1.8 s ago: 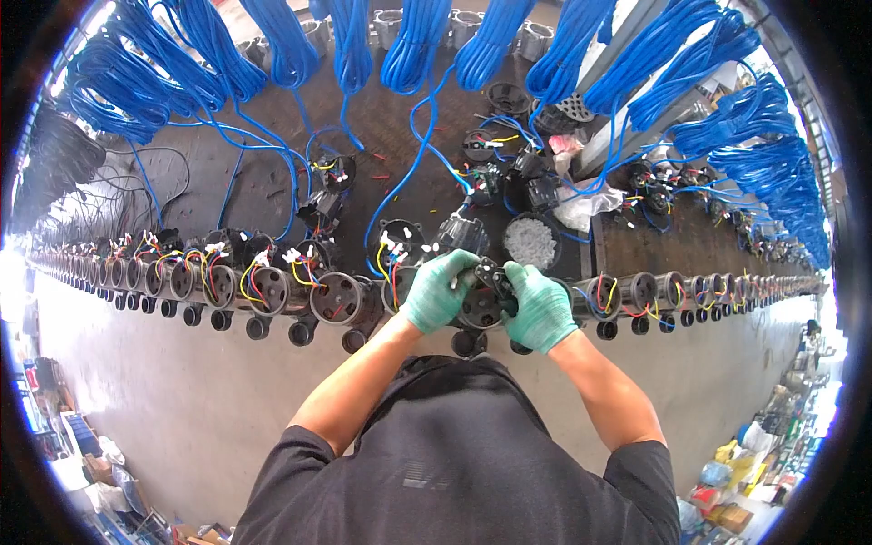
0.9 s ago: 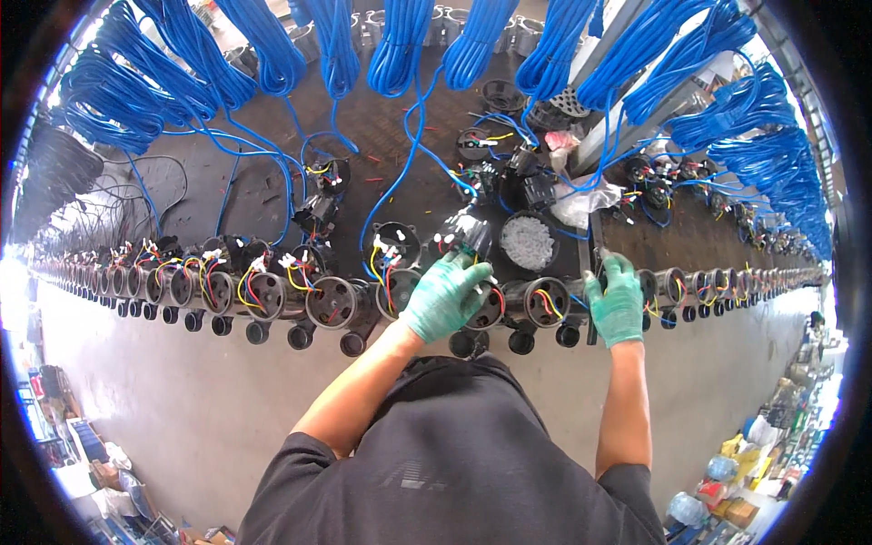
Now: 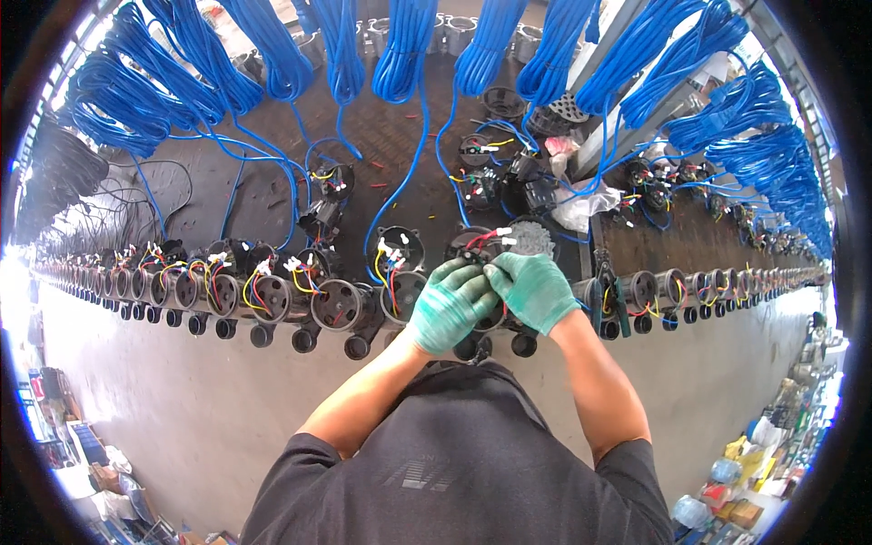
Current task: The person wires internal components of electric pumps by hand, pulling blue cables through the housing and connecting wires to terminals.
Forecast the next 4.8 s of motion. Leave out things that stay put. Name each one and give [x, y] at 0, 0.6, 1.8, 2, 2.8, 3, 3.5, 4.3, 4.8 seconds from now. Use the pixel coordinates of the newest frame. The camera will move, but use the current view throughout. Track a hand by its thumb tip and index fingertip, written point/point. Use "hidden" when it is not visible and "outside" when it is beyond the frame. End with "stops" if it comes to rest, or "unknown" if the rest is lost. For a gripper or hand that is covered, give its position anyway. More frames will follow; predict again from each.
red pump lead wires: [503, 313] [503, 313] [503, 313] [503, 313] [501, 298] [502, 299] [502, 298] [496, 277] [495, 277]
left hand: [482, 306]/[494, 296] [489, 308]/[494, 300] [475, 273]/[483, 263] [474, 273]/[480, 265] [473, 281]/[482, 277] [464, 262]/[470, 257] [475, 269]/[480, 266] [484, 278]/[495, 270] [487, 287]/[493, 276]
right hand: [491, 270]/[498, 275] [501, 282]/[497, 283] [495, 271]/[503, 265] [525, 239]/[533, 238] [499, 315]/[514, 307] [512, 306]/[519, 302] [507, 310]/[517, 313] [506, 278]/[505, 268] [501, 278]/[503, 273]

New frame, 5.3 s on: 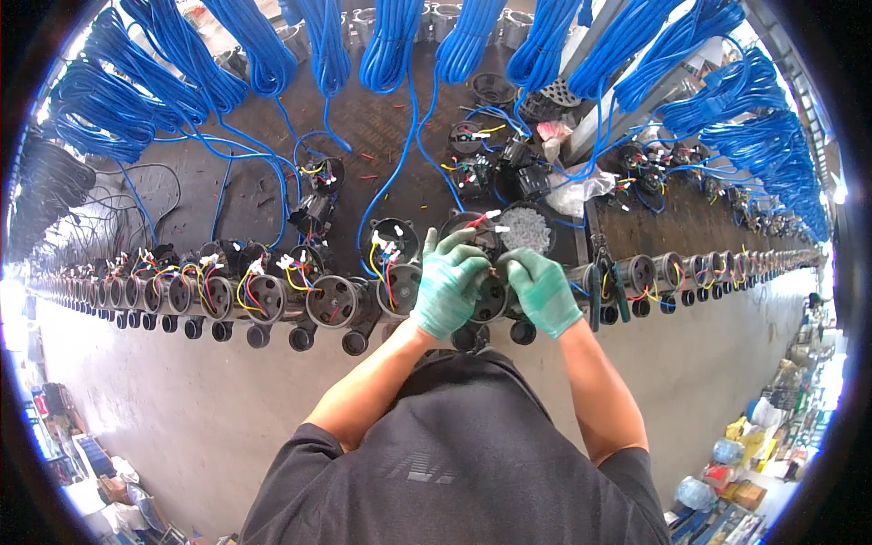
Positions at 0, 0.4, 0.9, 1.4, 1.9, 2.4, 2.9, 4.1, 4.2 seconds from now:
small white crimp connector: hidden hidden hidden hidden hidden hidden [529, 214] [499, 253] [496, 255]
right hand: [510, 264]/[504, 264] [497, 275]/[496, 268] [503, 275]/[500, 269] [500, 282]/[502, 277] [519, 226]/[519, 223] [513, 243]/[512, 238] [530, 218]/[524, 211] [501, 253]/[507, 248] [500, 253]/[506, 249]

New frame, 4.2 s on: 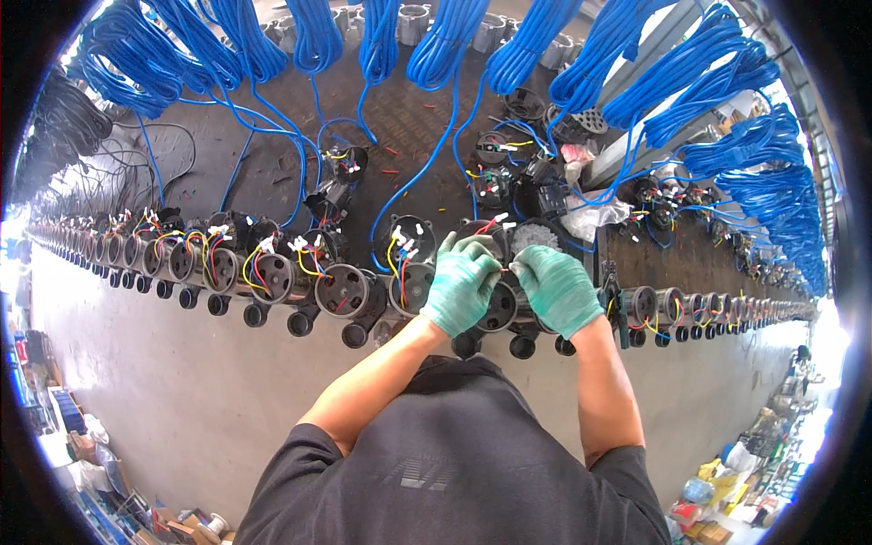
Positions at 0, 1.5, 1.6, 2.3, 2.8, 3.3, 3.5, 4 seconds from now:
crimping pliers with dark green handles: [612, 297] [579, 297] [547, 305] [519, 297] [507, 293] [518, 293] [550, 281] hidden
small white crimp connector: [512, 267] [502, 272] [502, 272] [499, 273] [492, 269] [485, 265] [482, 263] hidden
right hand: [517, 266]/[523, 263] [575, 327]/[590, 273] [548, 329]/[560, 276] [519, 330]/[529, 273] [521, 326]/[525, 280] [520, 330]/[525, 268] [551, 309]/[567, 253] [638, 294]/[658, 280]

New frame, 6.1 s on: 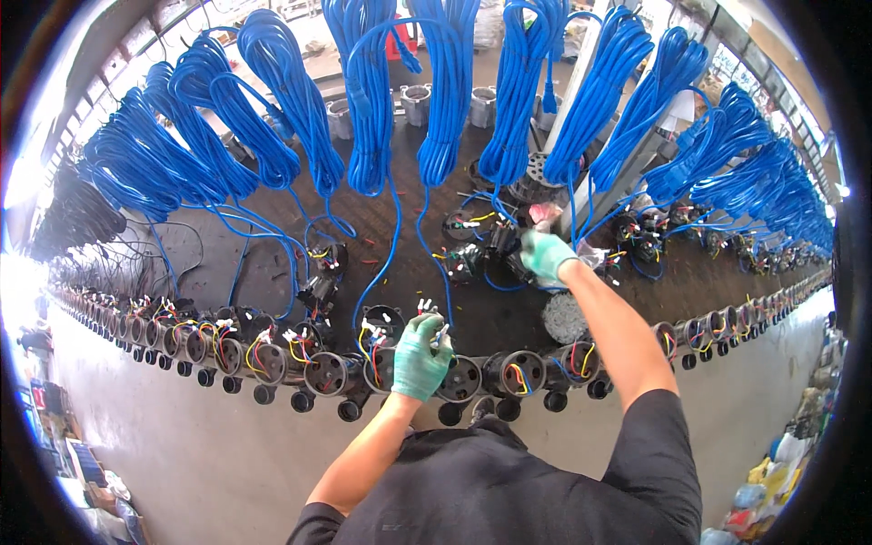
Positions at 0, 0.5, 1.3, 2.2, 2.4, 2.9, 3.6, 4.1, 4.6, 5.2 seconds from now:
black pump end cap with wires: [461, 225] [462, 230] [425, 361] [488, 436] [505, 387] [560, 357] [500, 318] [469, 306] stops
blue power cable: [497, 202] [483, 192] [374, 173] [452, 281] [514, 199] [469, 289] [460, 226] stops
left hand: [445, 337]/[440, 320] [444, 328]/[437, 307] [356, 219]/[401, 245] [399, 211]/[470, 286] [438, 134]/[483, 166] [526, 374]/[548, 314] [493, 318]/[492, 298] [454, 301]/[461, 288] [472, 333]/[440, 291] [462, 329]/[444, 292]
right hand: [523, 258]/[524, 242] [488, 224]/[491, 235] [469, 281]/[477, 259] [502, 316]/[472, 312] [520, 368]/[497, 364] [575, 300]/[555, 296] [501, 385]/[512, 368] [496, 403]/[495, 405] [504, 351]/[486, 364] [509, 354]/[495, 368]

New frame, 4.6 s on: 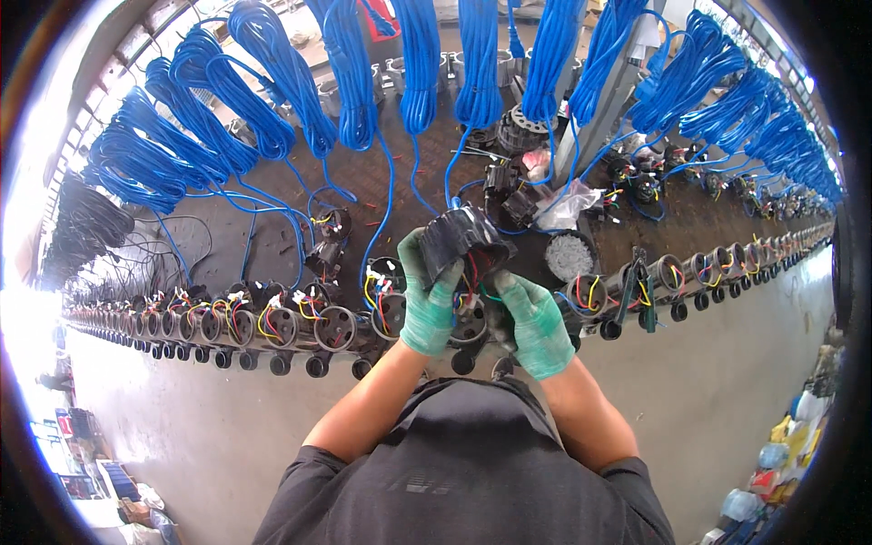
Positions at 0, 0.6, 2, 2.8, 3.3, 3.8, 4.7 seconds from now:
black pump end cap with wires: [465, 247] [464, 245] [456, 230] [485, 246] [499, 235] [518, 235] [508, 249]
left hand: [466, 261]/[431, 226] [457, 261]/[437, 231] [455, 245]/[425, 217] [486, 252]/[459, 230] [511, 271]/[516, 257] [503, 260]/[511, 255] [515, 288]/[517, 281]
right hand: [500, 276]/[486, 294] [506, 281]/[494, 297] [478, 312]/[475, 324] [492, 299]/[495, 288] [534, 269]/[529, 261] [553, 278]/[552, 268] [536, 330]/[534, 319]

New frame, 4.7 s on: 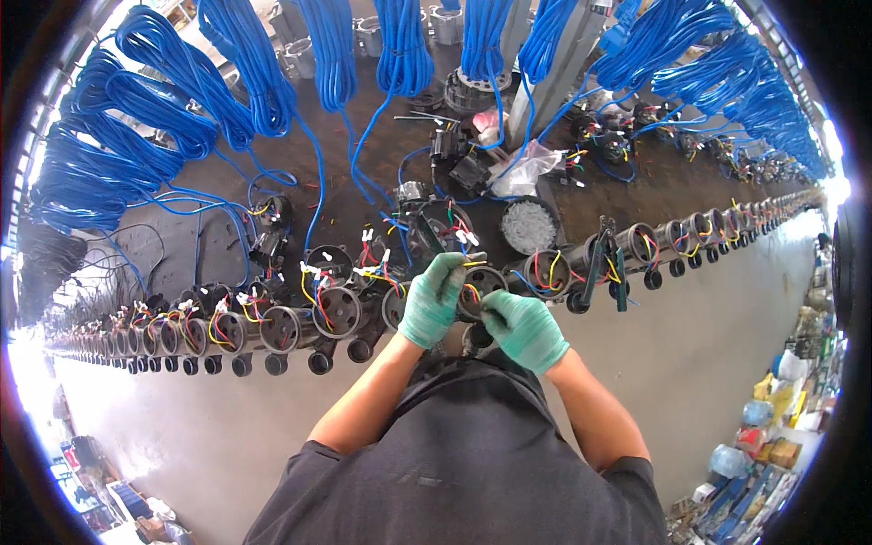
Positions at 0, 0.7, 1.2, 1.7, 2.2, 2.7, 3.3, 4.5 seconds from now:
yellow pump lead wires: [473, 292] [483, 277] [482, 275] [485, 276] [484, 276] [482, 277] [479, 276] [471, 277]
left hand: [464, 269]/[465, 260] [476, 268]/[478, 261] [478, 274]/[479, 262] [483, 283]/[483, 268] [475, 280]/[480, 269] [475, 281]/[481, 270] [473, 280]/[481, 269] [466, 282]/[466, 272]
right hand: [491, 313]/[488, 301] [500, 279]/[492, 269] [493, 274]/[488, 265] [492, 276]/[493, 270] [492, 280]/[490, 281] [489, 275]/[488, 279] [485, 280]/[483, 284] [539, 227]/[538, 224]

